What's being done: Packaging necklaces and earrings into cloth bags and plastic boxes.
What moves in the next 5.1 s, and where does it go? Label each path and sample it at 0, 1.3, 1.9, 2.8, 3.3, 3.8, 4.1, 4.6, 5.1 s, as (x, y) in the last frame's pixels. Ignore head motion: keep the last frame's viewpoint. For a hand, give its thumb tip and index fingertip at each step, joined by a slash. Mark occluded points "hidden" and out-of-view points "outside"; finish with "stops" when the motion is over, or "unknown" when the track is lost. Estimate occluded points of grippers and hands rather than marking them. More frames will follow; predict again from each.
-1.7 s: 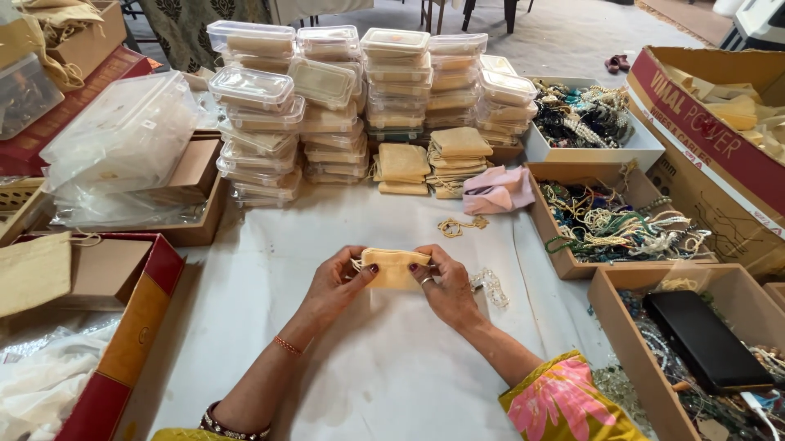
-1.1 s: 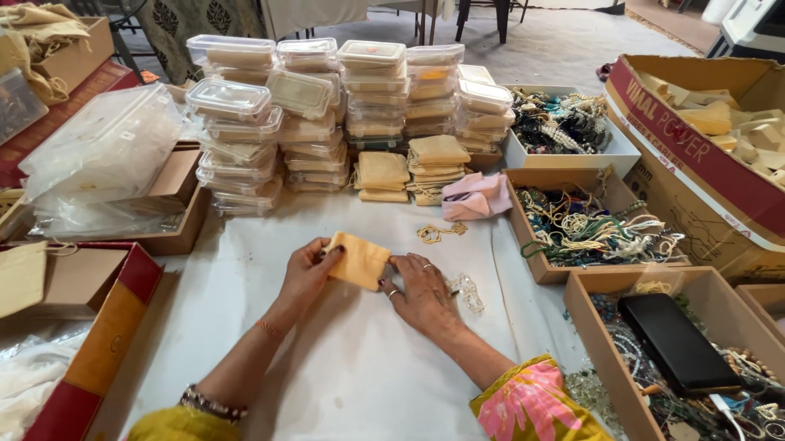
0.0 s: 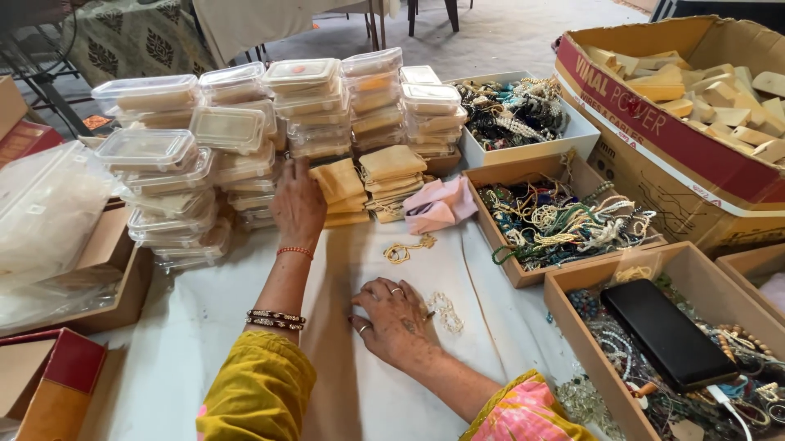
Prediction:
beige cloth drawstring pouch: (336, 181) (375, 241) (359, 237) (338, 168) (338, 173) stops
gold chain necklace with pendant: (407, 249) (407, 249) (407, 249) (407, 249) (407, 249) (407, 249) (414, 243) (358, 294) (330, 303)
left hand: (316, 184)/(300, 158) (359, 239)/(369, 235) (355, 238)/(357, 229) (320, 168)/(301, 161) (356, 191)/(359, 171) (389, 213)/(384, 195) (400, 257)/(399, 240) (355, 302)/(354, 296) (327, 306)/(326, 302)
right hand: (356, 322)/(355, 302) (382, 261)/(379, 253) (382, 275)/(393, 248) (373, 294)/(372, 266) (369, 291)/(368, 267) (371, 292)/(366, 274) (371, 291)/(367, 273) (371, 289)/(366, 277) (357, 313)/(350, 284)

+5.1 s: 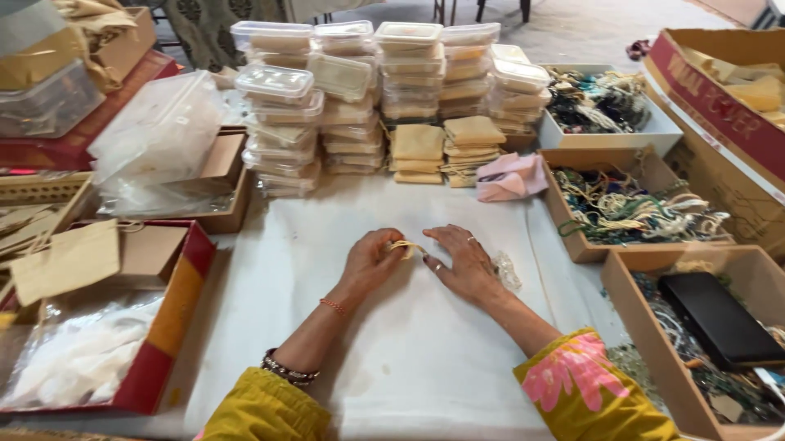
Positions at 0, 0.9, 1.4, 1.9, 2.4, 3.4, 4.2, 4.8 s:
gold chain necklace with pendant: (407, 246) (436, 233) (408, 244) (462, 231) (411, 238) (380, 205) (401, 261) (396, 228)
left hand: (402, 249)/(401, 246) (376, 228)/(382, 220) (430, 266)/(435, 248) (362, 222)/(364, 214) (424, 252)/(423, 251) (336, 194)/(346, 200) (411, 243)/(422, 239) (391, 233)/(395, 232)
right hand: (429, 260)/(426, 233) (485, 212)/(482, 213) (436, 244)/(432, 234) (505, 200)/(507, 199) (443, 238)/(441, 229) (467, 221)/(469, 216) (434, 243)/(428, 223) (477, 215)/(474, 213)

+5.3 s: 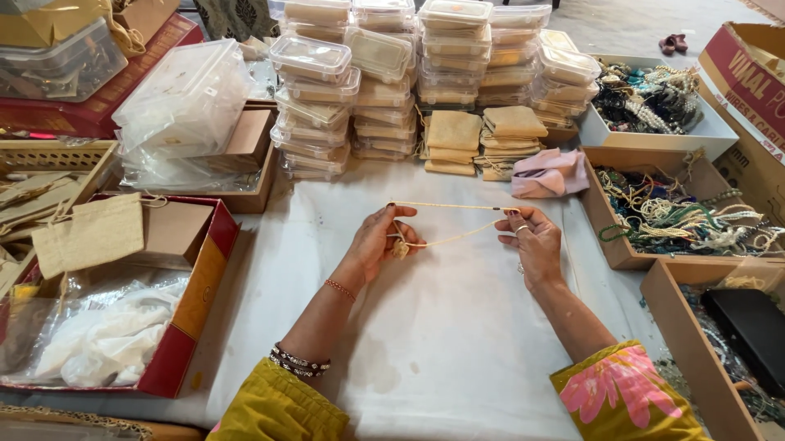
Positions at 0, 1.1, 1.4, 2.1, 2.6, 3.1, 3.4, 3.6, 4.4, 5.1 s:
gold chain necklace with pendant: (442, 227) (452, 245) (453, 245) (451, 239) (447, 233) (420, 205) (420, 209) (437, 237) (399, 227) (437, 220)
left hand: (390, 204)/(412, 216) (452, 256)/(458, 251) (447, 248)/(452, 247) (445, 242)/(451, 240) (441, 243)/(447, 234) (363, 190)/(367, 192) (359, 192)/(362, 191) (394, 217)/(391, 200) (452, 263)/(443, 260) (394, 211)/(394, 224)
right hand: (512, 212)/(506, 215) (466, 248)/(464, 240) (466, 245)/(465, 239) (470, 244)/(472, 235) (466, 250)/(472, 242) (491, 233)/(491, 225) (494, 224)/(492, 223) (480, 233)/(480, 228) (457, 258)/(457, 244) (513, 211)/(508, 210)

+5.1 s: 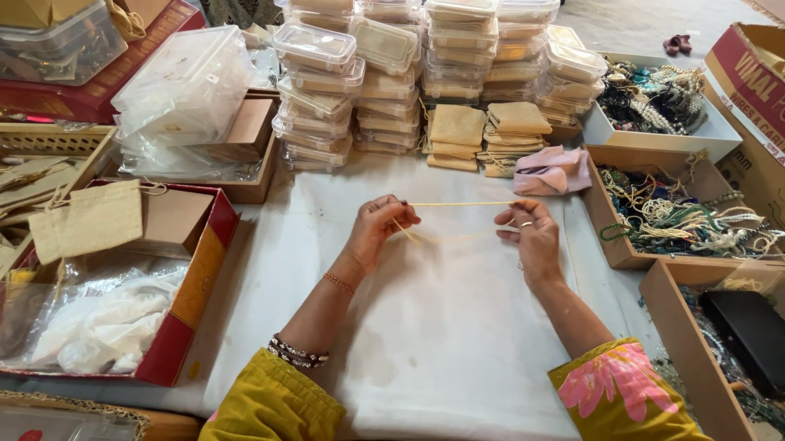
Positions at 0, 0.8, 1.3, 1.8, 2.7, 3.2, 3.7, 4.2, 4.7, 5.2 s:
gold chain necklace with pendant: (442, 214) (428, 240) (413, 240) (424, 242) (455, 228) (457, 249) (457, 252) (472, 237) (463, 235) (457, 241)
left hand: (399, 204)/(399, 217) (460, 254)/(457, 237) (454, 245)/(450, 251) (457, 245)/(455, 245) (412, 213)/(413, 212) (454, 250)/(455, 239) (452, 252)/(451, 248) (446, 242)/(439, 256) (420, 243)/(419, 221) (437, 257)/(437, 224)
right hand: (518, 208)/(512, 207) (476, 239)/(469, 235) (466, 248)/(461, 252) (470, 241)/(461, 252) (516, 215)/(511, 213) (468, 248)/(463, 250) (464, 251)/(461, 258) (515, 229)/(512, 213) (530, 218)/(542, 190) (467, 249)/(472, 209)

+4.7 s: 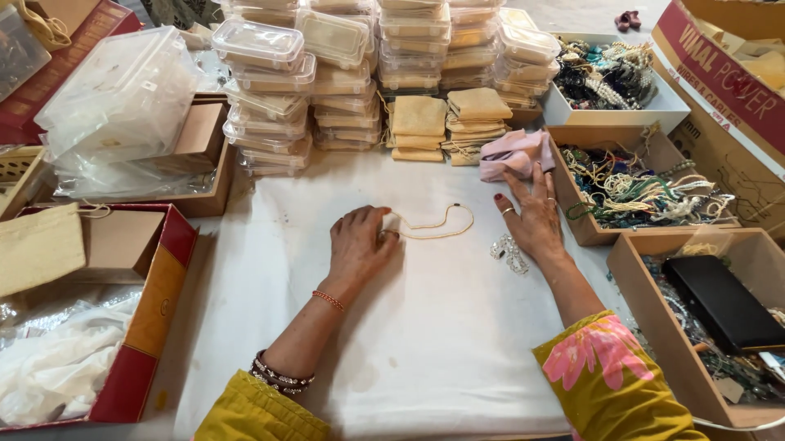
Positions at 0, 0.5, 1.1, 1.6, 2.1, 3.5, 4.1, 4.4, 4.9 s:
gold chain necklace with pendant: (432, 224) (426, 230) (435, 222) (445, 215) (447, 218) (463, 218) (459, 218) (424, 230) (452, 229)
pink polishing cloth: (515, 156) (515, 156) (515, 156) (417, 237) (409, 223) (413, 232) (410, 224) (459, 212) (428, 221)
left hand: (390, 236)/(387, 214) (407, 249)/(404, 216) (408, 250)/(408, 221) (411, 263)/(413, 238) (426, 255)/(429, 245) (405, 259)/(411, 256) (392, 247)/(382, 240) (393, 249)/(396, 245) (409, 262)/(404, 255)
right hand: (496, 201)/(505, 172) (436, 237)/(438, 197) (489, 202)/(512, 167) (382, 325)/(368, 292) (435, 256)/(411, 226) (435, 243)/(421, 218) (436, 237)/(422, 214) (470, 228)/(454, 213) (447, 245)/(434, 227)

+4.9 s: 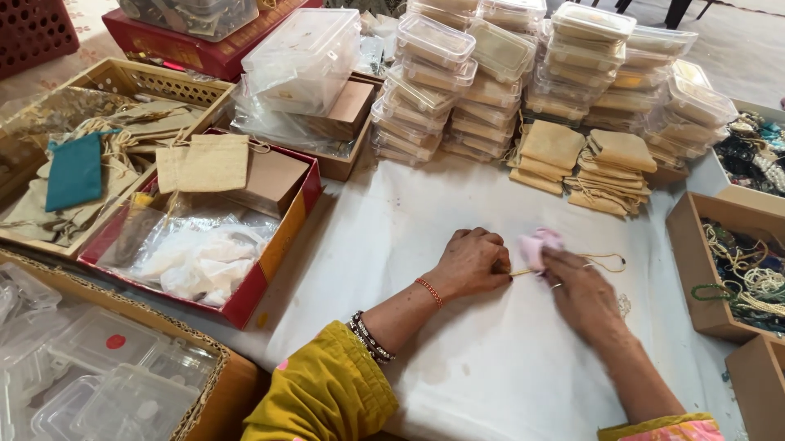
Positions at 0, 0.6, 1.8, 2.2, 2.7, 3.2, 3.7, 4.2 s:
gold chain necklace with pendant: (558, 265) (555, 269) (584, 270) (548, 266) (543, 263) (533, 264) (588, 269) (580, 267)
pink polishing cloth: (540, 249) (539, 246) (522, 250) (586, 235) (596, 241) (570, 244) (529, 251) (511, 250)
left hand: (504, 281)/(499, 274) (500, 275)/(496, 268) (501, 275)/(492, 266) (502, 272)/(489, 268) (497, 270)/(488, 265) (499, 271)/(489, 267) (496, 273)/(490, 264) (494, 275)/(490, 255)
right hand: (547, 278)/(538, 257) (548, 277)/(532, 259) (534, 280)/(523, 268) (591, 259)/(586, 242) (600, 266)/(592, 252) (585, 270)/(574, 257) (543, 282)/(531, 272) (554, 285)/(528, 253)

